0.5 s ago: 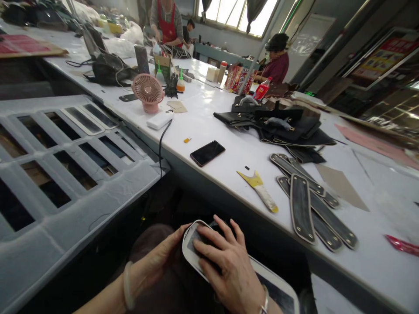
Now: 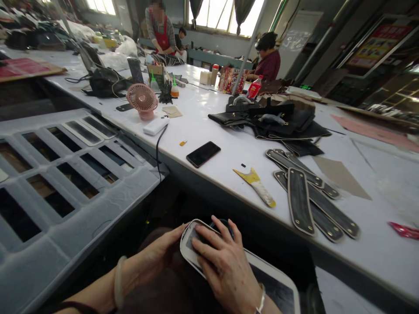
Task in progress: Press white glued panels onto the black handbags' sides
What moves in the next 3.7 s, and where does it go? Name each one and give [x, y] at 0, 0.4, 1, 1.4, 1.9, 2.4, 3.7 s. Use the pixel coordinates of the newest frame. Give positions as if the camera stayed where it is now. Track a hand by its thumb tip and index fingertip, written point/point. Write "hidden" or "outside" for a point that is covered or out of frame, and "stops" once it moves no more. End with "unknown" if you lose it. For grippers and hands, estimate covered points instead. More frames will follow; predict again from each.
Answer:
white-edged panel with dark center: [237, 270] [240, 272] [242, 273] [242, 274] [243, 273] [243, 277] [242, 272]
black handbag: [200, 290] [202, 294] [203, 297] [203, 300] [206, 301] [204, 300] [209, 289]
left hand: [184, 227]/[197, 230] [184, 237]/[191, 228] [188, 235]/[190, 242] [189, 236]/[189, 239] [185, 232]/[184, 245] [190, 236]/[194, 232] [188, 231]/[194, 221]
right hand: [199, 256]/[187, 240] [201, 257]/[187, 247] [204, 258]/[188, 247] [204, 257]/[189, 249] [203, 259]/[191, 251] [204, 261]/[190, 254] [202, 260]/[185, 242]

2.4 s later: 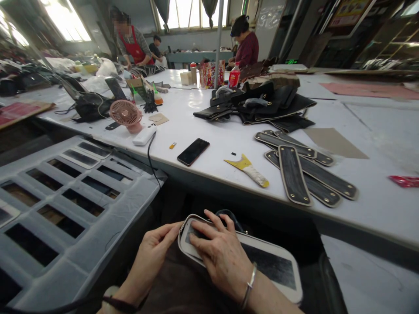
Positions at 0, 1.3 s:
black handbag: [203, 283] [208, 273]
left hand: [183, 229]/[189, 225] [185, 226]/[191, 216]
right hand: [200, 249]/[187, 245] [199, 249]/[181, 236]

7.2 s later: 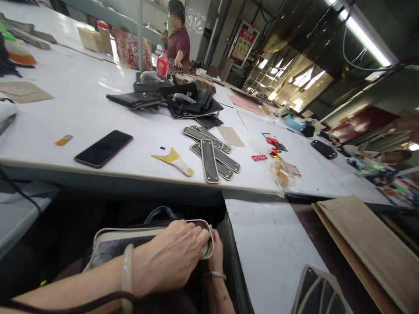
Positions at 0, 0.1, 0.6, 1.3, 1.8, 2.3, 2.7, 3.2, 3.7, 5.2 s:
white-edged panel with dark center: [149, 247] [149, 246] [144, 254] [144, 252] [142, 252] [138, 250] [137, 248] [135, 252] [140, 253] [156, 250]
black handbag: [157, 275] [160, 277] [159, 279] [157, 278] [154, 282] [151, 279] [151, 276] [149, 281] [151, 283] [149, 269]
left hand: [202, 254]/[199, 256] [198, 247]/[200, 250] [202, 224]/[212, 227] [203, 225]/[204, 234] [201, 225]/[207, 231] [200, 225]/[207, 231] [201, 225]/[206, 228] [200, 229]/[205, 231] [197, 227]/[206, 228] [91, 251]/[112, 231]
right hand: [209, 223]/[203, 229] [220, 230]/[207, 234] [207, 234]/[204, 246] [205, 232]/[203, 246] [204, 239]/[203, 232] [208, 236]/[202, 236] [210, 222]/[198, 224] [209, 227]/[196, 229] [205, 229]/[195, 225] [197, 238]/[192, 235]

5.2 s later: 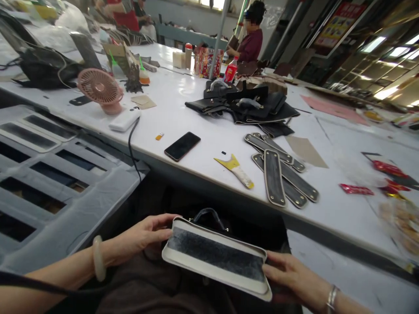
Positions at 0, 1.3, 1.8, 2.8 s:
black handbag: [211, 270] [215, 278] [215, 281] [212, 282]
left hand: [175, 231]/[185, 219] [216, 233]/[223, 228] [216, 237]/[221, 233] [216, 243]/[215, 218]
right hand: [261, 266]/[248, 255] [228, 233]/[230, 243] [229, 230]/[228, 238] [214, 223]/[216, 227]

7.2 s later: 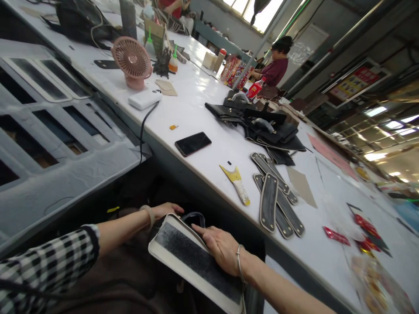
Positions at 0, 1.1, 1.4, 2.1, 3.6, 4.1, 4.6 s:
white-edged panel with dark center: [196, 260] [188, 256] [192, 257] [204, 262] stops
black handbag: [193, 253] [191, 243] [194, 246] [205, 244] [202, 279] stops
left hand: [184, 217]/[184, 213] [185, 208]/[185, 209] unknown
right hand: [203, 232]/[192, 226] [175, 212]/[164, 212] [177, 218]/[169, 209] [221, 251]/[210, 236] unknown

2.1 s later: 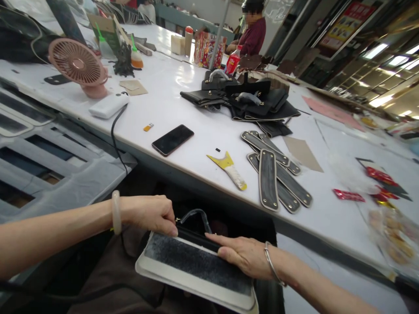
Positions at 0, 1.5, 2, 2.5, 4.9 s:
black handbag: [198, 246] [196, 288] [197, 288] [196, 289] [189, 275]
left hand: [175, 232]/[168, 240] [229, 292]/[220, 299] [231, 290]/[220, 295] [233, 287]/[225, 293] unknown

